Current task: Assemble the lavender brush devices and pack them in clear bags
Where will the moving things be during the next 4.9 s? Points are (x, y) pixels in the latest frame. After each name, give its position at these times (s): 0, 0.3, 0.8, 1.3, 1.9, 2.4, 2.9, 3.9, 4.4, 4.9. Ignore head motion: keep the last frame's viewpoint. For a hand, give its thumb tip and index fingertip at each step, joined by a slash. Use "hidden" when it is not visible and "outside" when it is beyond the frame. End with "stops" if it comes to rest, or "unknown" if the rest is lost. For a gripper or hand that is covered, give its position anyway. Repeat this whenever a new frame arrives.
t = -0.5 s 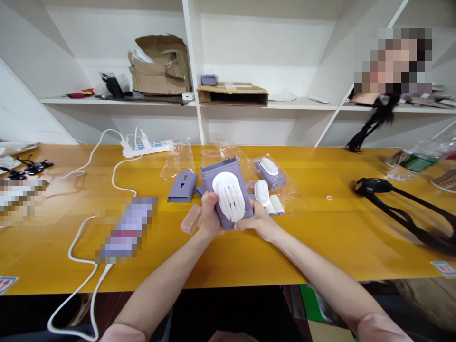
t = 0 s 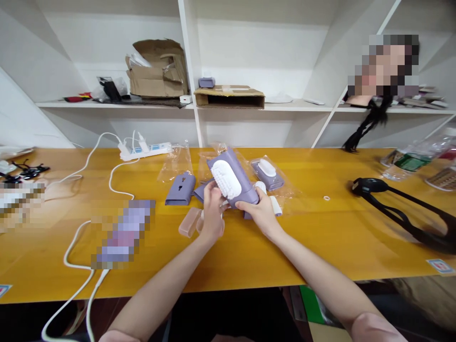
lavender device body with white oval brush: (233, 181) (226, 181) (232, 181) (236, 188) (232, 190) (233, 186) (235, 184) (221, 194) (231, 192) (237, 191)
left hand: (219, 186)/(221, 179) (240, 197)/(229, 184) (227, 196)/(234, 192) (223, 198)/(238, 196) (223, 202)/(236, 198) (219, 195)/(231, 189) unknown
right hand: (235, 203)/(244, 197) (232, 212)/(239, 197) (238, 206)/(240, 189) (236, 222)/(234, 196) (235, 222)/(234, 198) (238, 215)/(239, 182) (243, 214)/(240, 194) (242, 203)/(238, 197) (233, 216)/(239, 184) (237, 211)/(233, 189)

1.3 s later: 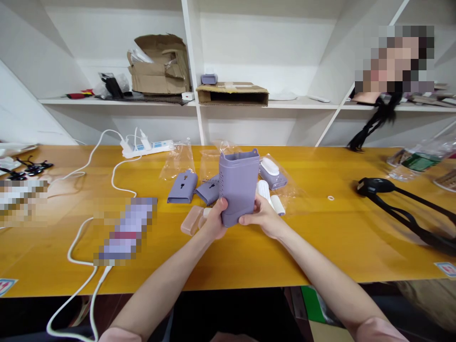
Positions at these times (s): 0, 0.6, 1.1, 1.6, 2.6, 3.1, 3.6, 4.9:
lavender device body with white oval brush: (239, 187) (235, 189) (235, 185) (238, 183) (224, 193) (234, 191) (239, 190) (262, 212)
white lint roller: (278, 204) (278, 204) (278, 204) (278, 204) (278, 204) (278, 204) (278, 204) (284, 197)
left hand: (226, 197)/(241, 195) (225, 201)/(239, 197) (222, 193)/(233, 188) unknown
right hand: (239, 222)/(237, 195) (237, 221)/(237, 197) (241, 215)/(242, 181) (246, 213)/(242, 193) (245, 202)/(240, 196) (236, 216)/(241, 183) (240, 211)/(236, 188) (285, 210)/(277, 189)

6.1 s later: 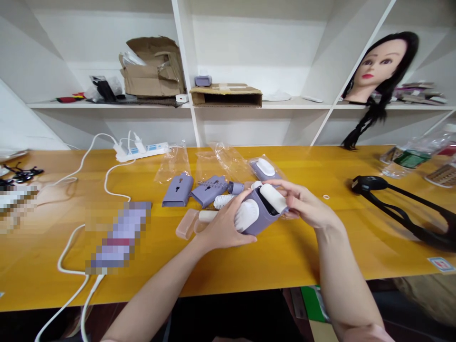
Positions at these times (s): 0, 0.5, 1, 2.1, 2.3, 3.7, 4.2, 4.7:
lavender device body with white oval brush: (255, 212) (255, 211) (256, 211) (254, 209) (255, 210) (263, 193) stops
white lint roller: (273, 198) (270, 198) (269, 203) (272, 201) (276, 205) (253, 160) stops
left hand: (255, 240)/(250, 190) (254, 240)/(249, 190) (252, 232)/(249, 192) (248, 223)/(252, 197) (245, 221)/(255, 202) (209, 175)/(210, 167) unknown
right hand: (281, 200)/(263, 185) (267, 192)/(268, 188) (269, 203)/(264, 188) (266, 201)/(261, 182) (270, 212)/(258, 181) (267, 183)/(258, 181) stops

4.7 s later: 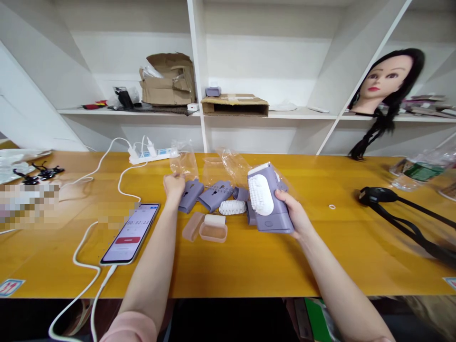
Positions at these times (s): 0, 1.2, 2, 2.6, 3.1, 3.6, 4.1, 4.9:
lavender device body with white oval brush: (269, 200) (251, 237) (250, 224) (265, 209) (261, 211) (261, 212) (260, 211) (233, 215)
white lint roller: (259, 169) (222, 206) (228, 195) (248, 177) (244, 180) (244, 180) (243, 180) (233, 178)
clear plastic bag: hidden (240, 159) (217, 167) (202, 172) stops
right hand: (273, 189)/(265, 190) (251, 227)/(238, 209) (252, 213)/(243, 201) (271, 200)/(262, 189) (266, 201)/(258, 191) (265, 202)/(257, 190) (262, 204)/(255, 191) (269, 201)/(270, 196)

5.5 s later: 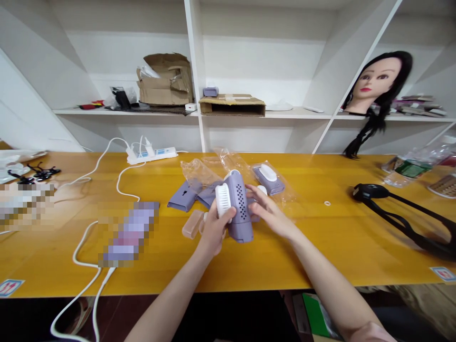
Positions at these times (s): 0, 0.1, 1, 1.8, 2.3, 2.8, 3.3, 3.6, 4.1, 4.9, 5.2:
lavender device body with white oval brush: (237, 208) (242, 209) (254, 198) (252, 224) (255, 224) (255, 222) (257, 225) (258, 224) (263, 206) (254, 200) (260, 187)
white lint roller: (231, 174) (237, 176) (263, 168) (230, 198) (230, 200) (232, 196) (234, 196) (236, 196) (249, 176) (268, 171) (286, 172)
translucent pinkish cap: (192, 224) (192, 224) (193, 208) (226, 194) (227, 193) (230, 192) (232, 193) (234, 193) (248, 173) (269, 168) (288, 171)
clear plastic bag: (201, 174) (201, 174) (201, 174) (201, 174) (201, 174) (201, 174) (201, 174) (201, 174) (201, 174) (217, 169) (221, 170)
left hand: (236, 208)/(231, 195) (243, 213)/(235, 194) (193, 207)/(190, 198) (232, 192)/(238, 181) (229, 192)/(233, 179) (234, 196)/(237, 182) (232, 195)/(240, 185) (234, 196)/(242, 186) (209, 179)/(206, 170) (211, 193)/(223, 184) (220, 196)/(229, 183)
right hand: (250, 201)/(246, 185) (245, 207)/(244, 186) (262, 196)/(258, 187) (254, 213)/(243, 191) (256, 215)/(244, 190) (256, 213)/(245, 188) (255, 213)/(245, 189) (256, 214)/(246, 188) (267, 196)/(259, 180) (265, 192)/(273, 178) (269, 187)/(293, 176)

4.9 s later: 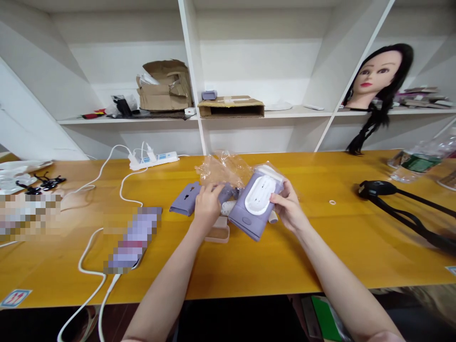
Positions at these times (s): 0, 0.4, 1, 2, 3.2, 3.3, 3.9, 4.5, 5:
lavender device body with white oval brush: (256, 202) (262, 189) (249, 197) (242, 194) (233, 201) (237, 201) (241, 193) (241, 194) (226, 192)
white lint roller: (269, 172) (288, 173) (272, 179) (267, 199) (249, 214) (253, 210) (263, 204) (265, 213) (248, 207)
translucent pinkish cap: (270, 169) (290, 172) (274, 179) (269, 199) (250, 215) (254, 211) (265, 205) (267, 214) (250, 208)
clear plastic bag: (217, 172) (222, 173) (221, 175) (205, 175) (210, 180) (211, 179) (219, 181) (226, 183) (210, 177)
left hand: (213, 197)/(225, 186) (222, 199)/(230, 186) (227, 195)/(234, 184) (216, 189)/(220, 177) (218, 187)/(222, 176) (222, 189)/(227, 176) (215, 190)/(212, 174) (207, 182)/(229, 186) (209, 181)/(219, 176)
right hand: (267, 194)/(275, 179) (270, 189)/(294, 176) (254, 199)/(283, 183) (247, 211)/(273, 182) (237, 220)/(254, 198) (237, 219)/(258, 195) (242, 212)/(271, 188) (241, 220)/(276, 201) (235, 221)/(253, 193)

